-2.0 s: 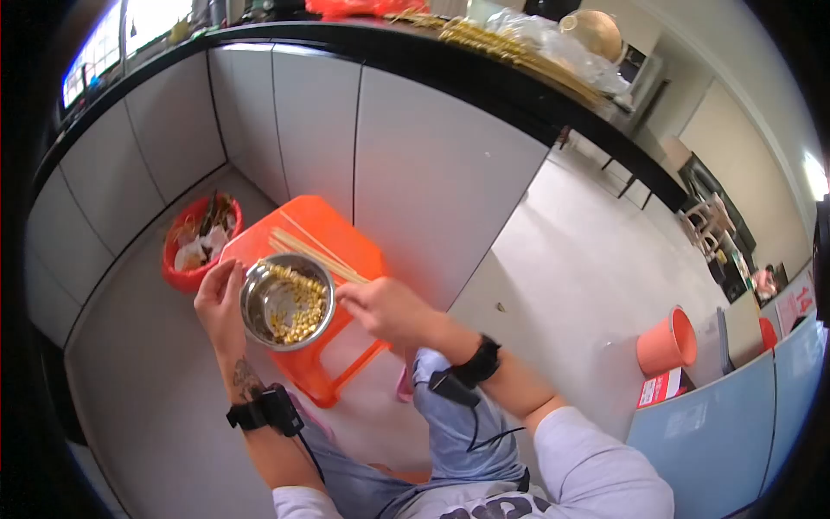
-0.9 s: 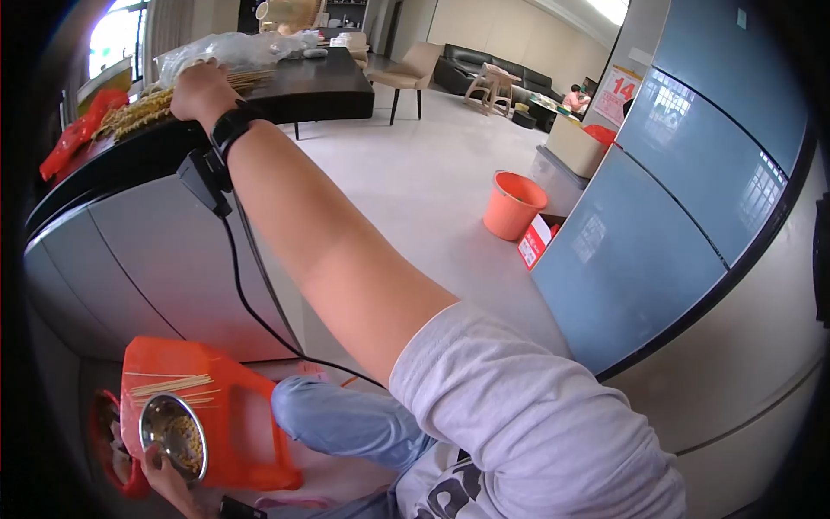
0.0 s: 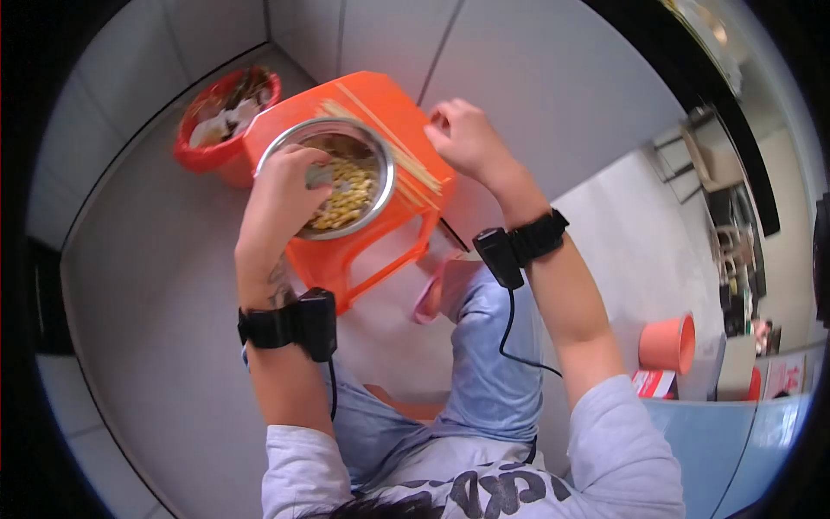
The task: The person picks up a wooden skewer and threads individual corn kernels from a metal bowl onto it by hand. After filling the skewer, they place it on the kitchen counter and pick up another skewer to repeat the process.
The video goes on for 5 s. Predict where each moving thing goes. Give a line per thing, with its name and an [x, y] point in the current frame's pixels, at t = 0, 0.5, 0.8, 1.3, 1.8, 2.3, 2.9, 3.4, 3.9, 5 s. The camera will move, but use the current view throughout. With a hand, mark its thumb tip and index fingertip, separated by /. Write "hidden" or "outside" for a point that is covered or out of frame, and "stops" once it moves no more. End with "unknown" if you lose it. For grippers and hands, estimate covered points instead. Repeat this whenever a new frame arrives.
thin wooden skewer: hidden [397, 127] [392, 125] [427, 110] [369, 152] [360, 160] [363, 154] [368, 156] [366, 159] [382, 140]
yellow corn kernel: hidden hidden hidden hidden [302, 127] [291, 126] [289, 120] [298, 122] [299, 123] [376, 134]
left hand: [324, 187]/[322, 157] [326, 193]/[338, 172] [352, 186]/[359, 173] [354, 175]/[352, 173] [294, 133]/[290, 131] [289, 128]/[285, 129] [281, 126]/[282, 107] [291, 125]/[293, 111] [296, 129]/[295, 115] [293, 197]/[305, 185]
right hand: [425, 125]/[430, 120] [404, 131]/[413, 131] [406, 128]/[415, 122] [451, 123]/[450, 126] [414, 173]/[414, 176] [403, 179]/[403, 180] [411, 177]/[411, 178] [411, 177]/[410, 178] [407, 179]/[406, 181] [414, 161]/[413, 167]

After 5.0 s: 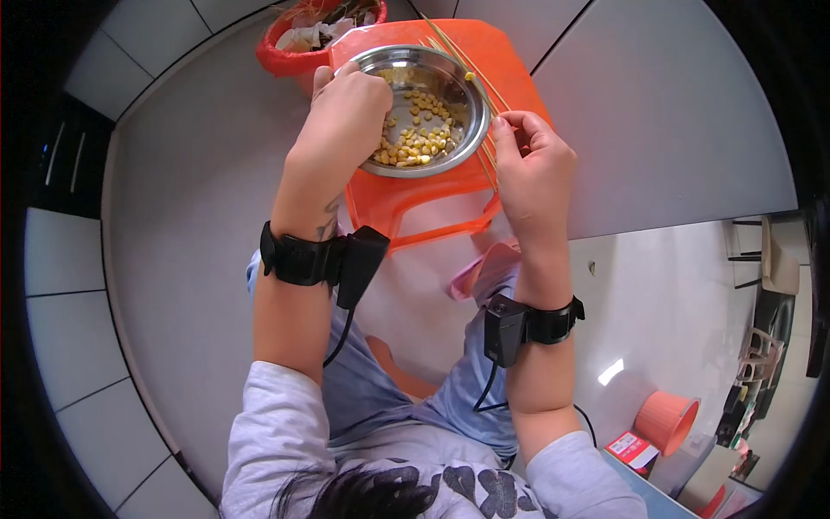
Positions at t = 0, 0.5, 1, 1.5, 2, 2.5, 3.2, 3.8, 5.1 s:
thin wooden skewer: [475, 86] [471, 92] [442, 103] [441, 105] [447, 105] [454, 107] [464, 94] [442, 100] [441, 99]
yellow corn kernel: [469, 77] [463, 81] [434, 95] [433, 97] [437, 96] [444, 95] [457, 85] [433, 91] [432, 89]
left hand: [359, 118]/[376, 109] [383, 76]/[389, 62] [360, 40]/[363, 28] [363, 41]/[365, 31] [371, 45]/[373, 31] [428, 98]/[446, 80] [378, 115]/[386, 106] [331, 37]/[334, 18] [338, 34]/[349, 17]
right hand: [503, 120]/[500, 127] [499, 123]/[496, 130] [477, 135]/[474, 139] [476, 136]/[473, 140] [478, 136]/[477, 137] [481, 132]/[480, 136] [490, 126]/[489, 134] [478, 135]/[477, 131] [474, 136]/[475, 129]

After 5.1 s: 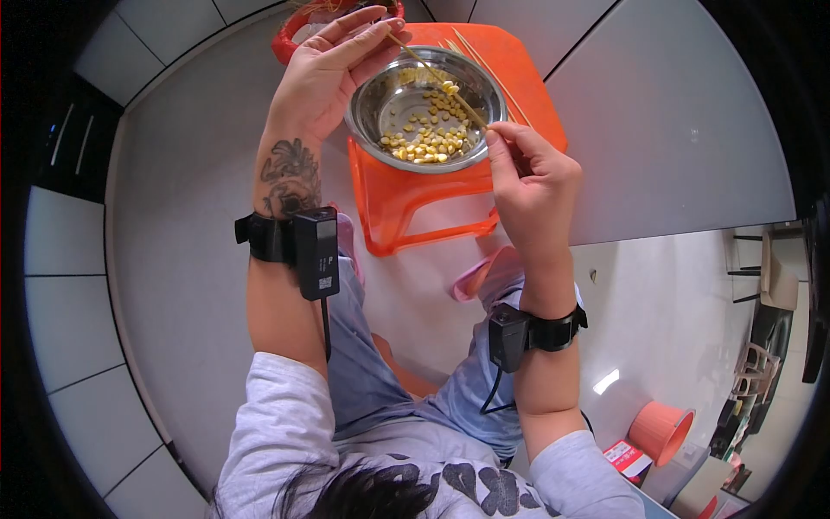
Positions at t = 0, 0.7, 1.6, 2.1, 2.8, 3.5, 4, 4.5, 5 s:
thin wooden skewer: [463, 100] [491, 89] [477, 104] [467, 105] [484, 112] [511, 104] [494, 105] [478, 101] [476, 103]
yellow corn kernel: [454, 90] [486, 80] [471, 97] [460, 97] [477, 101] [506, 94] [489, 95] [471, 92] [470, 94]
left hand: [364, 29]/[375, 14] [429, 114]/[436, 103] [396, 38]/[402, 27] [388, 42]/[391, 31] [465, 111]/[482, 94] [423, 100]/[426, 86] [428, 35]/[429, 37] [399, 25]/[410, 20] [403, 28]/[409, 21]
right hand: [492, 137]/[494, 130] [516, 124]/[513, 126] [508, 140]/[507, 139] [496, 137]/[495, 136] [510, 139]/[508, 139] [536, 137]/[532, 141] [521, 139]/[520, 143] [505, 137]/[504, 139] [504, 137]/[502, 137]

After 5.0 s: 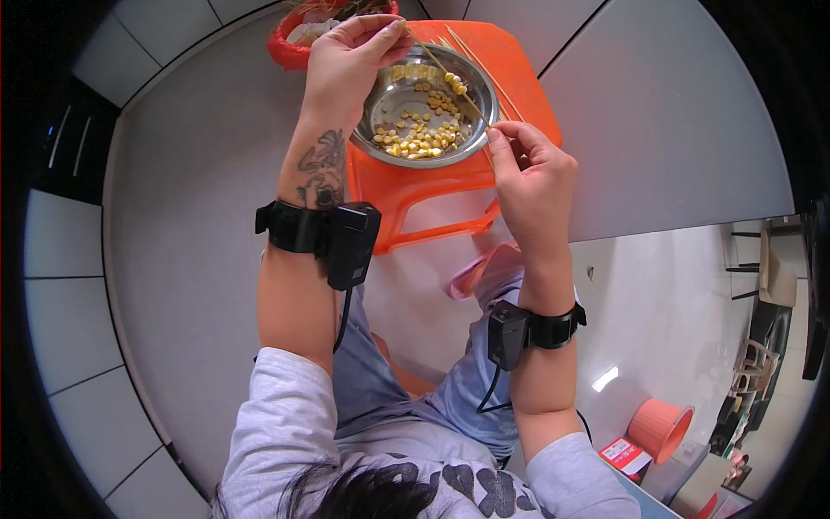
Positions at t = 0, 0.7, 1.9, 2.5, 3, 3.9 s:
yellow corn kernel: [462, 90] [469, 87] [477, 87] [448, 101] [449, 97] [454, 97]
left hand: [395, 25]/[401, 18] [366, 24]/[385, 21] [367, 121]/[376, 116] [373, 51]/[377, 42] [375, 43]/[381, 31] [406, 65]/[413, 50]

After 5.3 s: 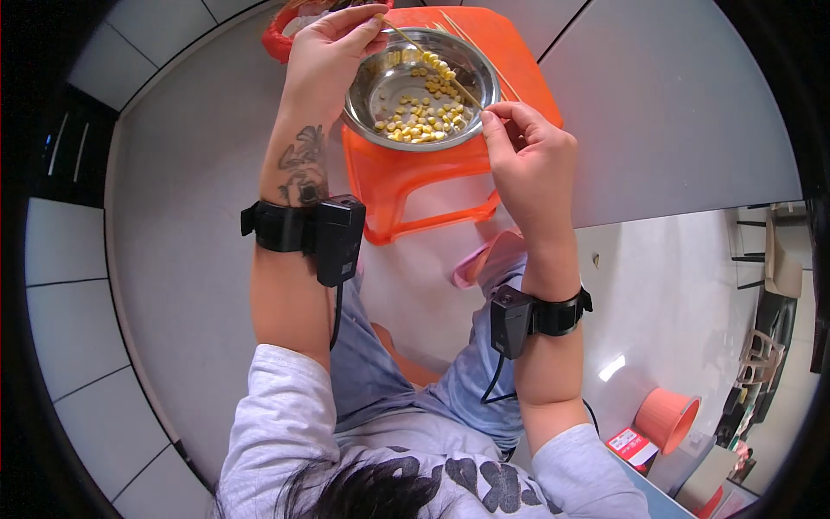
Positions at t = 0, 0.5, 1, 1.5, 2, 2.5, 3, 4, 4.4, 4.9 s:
thin wooden skewer: [458, 86] [459, 89] [465, 92] [482, 81] [493, 84] [478, 90] [453, 90] [463, 78] [460, 82] [478, 73]
yellow corn kernel: [450, 75] [451, 79] [454, 81] [475, 72] [485, 74] [469, 81] [445, 81] [456, 69] [452, 73] [471, 61]
left hand: [368, 22]/[375, 11] [384, 29]/[391, 14] [398, 40]/[402, 23] [415, 71]/[420, 61] [424, 86]/[425, 80] [391, 43]/[397, 28] [371, 32]/[372, 17] [359, 12]/[374, 5] [343, 13]/[364, 14] [429, 48]/[440, 43]
right hand: [491, 116]/[490, 117] [489, 118]/[487, 118] [492, 119]/[490, 122] [507, 112]/[504, 116] [518, 114]/[515, 122] [511, 118]/[510, 126] [486, 120]/[485, 120] [496, 115]/[496, 114] [494, 119]/[495, 114] [503, 109]/[501, 109]

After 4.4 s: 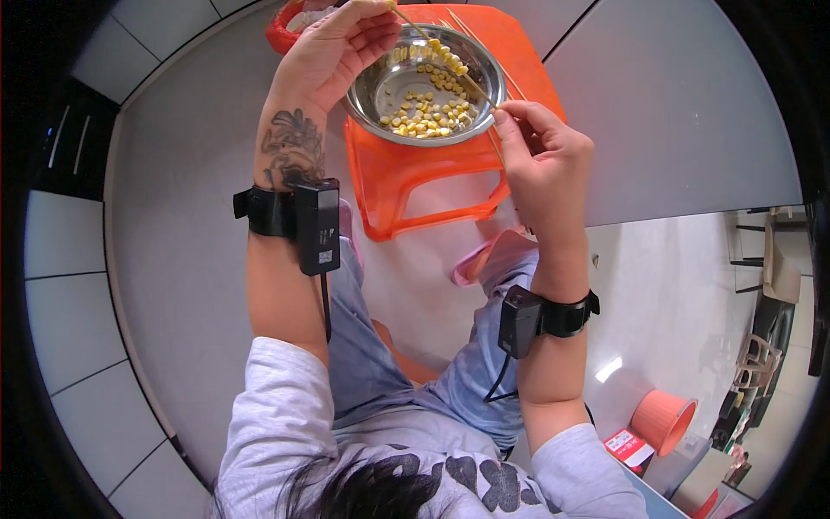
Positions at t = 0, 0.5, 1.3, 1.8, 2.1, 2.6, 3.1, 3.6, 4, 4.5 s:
thin wooden skewer: [469, 79] [487, 71] [494, 83] [472, 83] [471, 84] [481, 87] [522, 75] [523, 80] [488, 94] [468, 88]
yellow corn kernel: [462, 70] [480, 58] [487, 72] [466, 75] [464, 75] [473, 76] [517, 63] [517, 67] [480, 85] [461, 80]
left hand: [353, 7]/[373, 8] [439, 45]/[449, 39] [440, 42]/[446, 39] [390, 19]/[392, 8] [390, 25]/[391, 10] [413, 27]/[417, 16] [454, 78]/[468, 62] [463, 98]/[462, 87] [406, 23]/[408, 19] [392, 24]/[387, 16]
right hand: [502, 117]/[503, 112] [511, 107]/[509, 107] [521, 114]/[519, 119] [506, 115]/[503, 115] [502, 114]/[501, 114] [505, 117]/[500, 118] [543, 109]/[538, 113] [544, 115]/[539, 120] [518, 123]/[515, 127] [498, 118]/[496, 120]

